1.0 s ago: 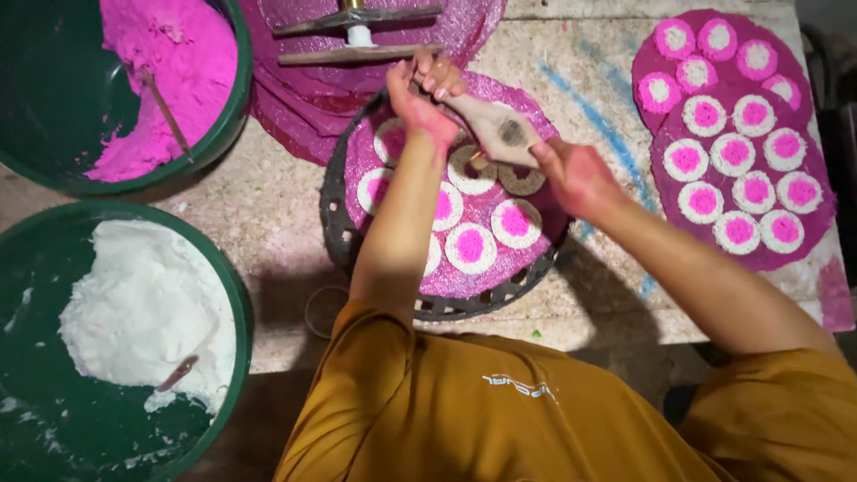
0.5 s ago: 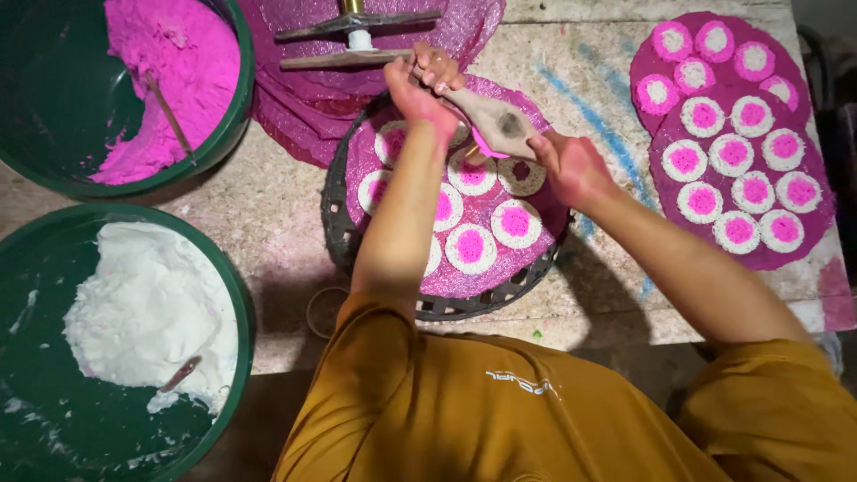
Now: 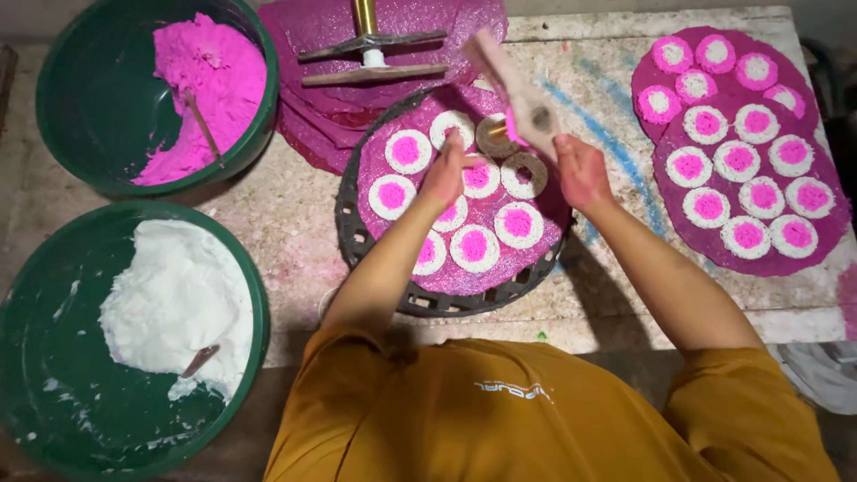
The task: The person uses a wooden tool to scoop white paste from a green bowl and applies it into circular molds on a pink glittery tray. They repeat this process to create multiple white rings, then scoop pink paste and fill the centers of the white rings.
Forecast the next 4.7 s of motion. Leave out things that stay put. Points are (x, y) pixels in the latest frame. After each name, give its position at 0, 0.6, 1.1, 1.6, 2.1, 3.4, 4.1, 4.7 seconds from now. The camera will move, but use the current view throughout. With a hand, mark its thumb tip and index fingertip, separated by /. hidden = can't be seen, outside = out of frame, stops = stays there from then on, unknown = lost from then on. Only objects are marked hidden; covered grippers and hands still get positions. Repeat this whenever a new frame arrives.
wooden dough press with pink paste: (520, 104) (385, 349) outside (109, 365) (217, 305) (2, 151) (48, 144) (66, 158)
wooden spatula with pink paste: (204, 127) (204, 127) (204, 127) (204, 127) (204, 127) (175, 110) (165, 158) (142, 106)
left hand: (460, 137)/(454, 129) (437, 377)/(446, 381) outside/(244, 470) (100, 422)/(150, 374) (230, 349)/(238, 331) (50, 157)/(53, 155) (94, 141)/(98, 149) (107, 170)/(78, 152)
right hand: (561, 135)/(559, 158) (477, 376)/(485, 301) outside/(335, 453) (286, 195)/(274, 201) (229, 309)/(199, 310) (205, 106)/(199, 105) (197, 166)/(189, 161) (201, 94)/(196, 103)

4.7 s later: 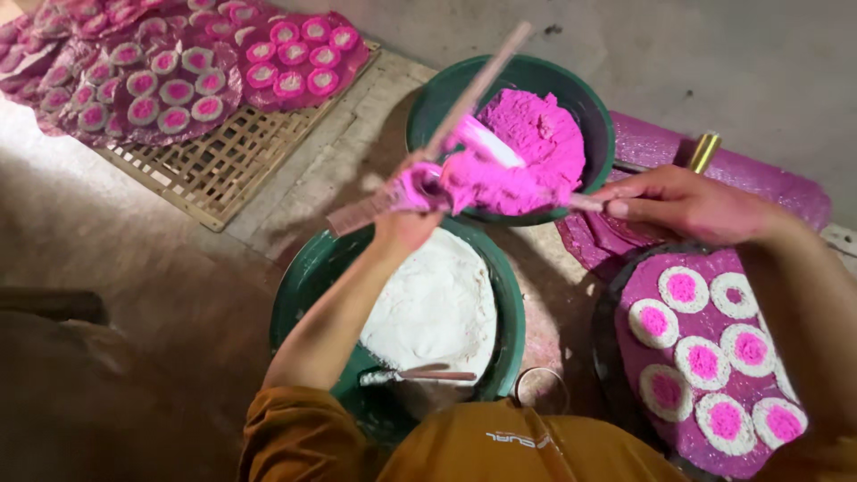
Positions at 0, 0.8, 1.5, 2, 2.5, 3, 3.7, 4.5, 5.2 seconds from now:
wooden dough press with pink paste: (431, 177) (406, 270) (410, 259) (421, 258) (430, 312) (392, 327) (392, 297) (374, 262) (420, 285)
wooden spatula with pink paste: (569, 199) (484, 300) (477, 357) (490, 334) (538, 317) (518, 371) (453, 343) (558, 307) (525, 269)
left hand: (449, 199)/(441, 177) (430, 282)/(419, 258) (434, 275)/(418, 241) (433, 257)/(403, 211) (451, 305)/(435, 257) (431, 341)/(429, 317) (416, 311)/(382, 268) (389, 302)/(392, 278) (452, 327)/(458, 308)
right hand: (612, 212)/(583, 207) (536, 345)/(502, 299) (508, 377)/(485, 338) (522, 364)/(500, 322) (599, 320)/(540, 303) (605, 391)/(545, 350) (491, 380)/(458, 331) (573, 339)/(556, 294) (541, 299)/(540, 264)

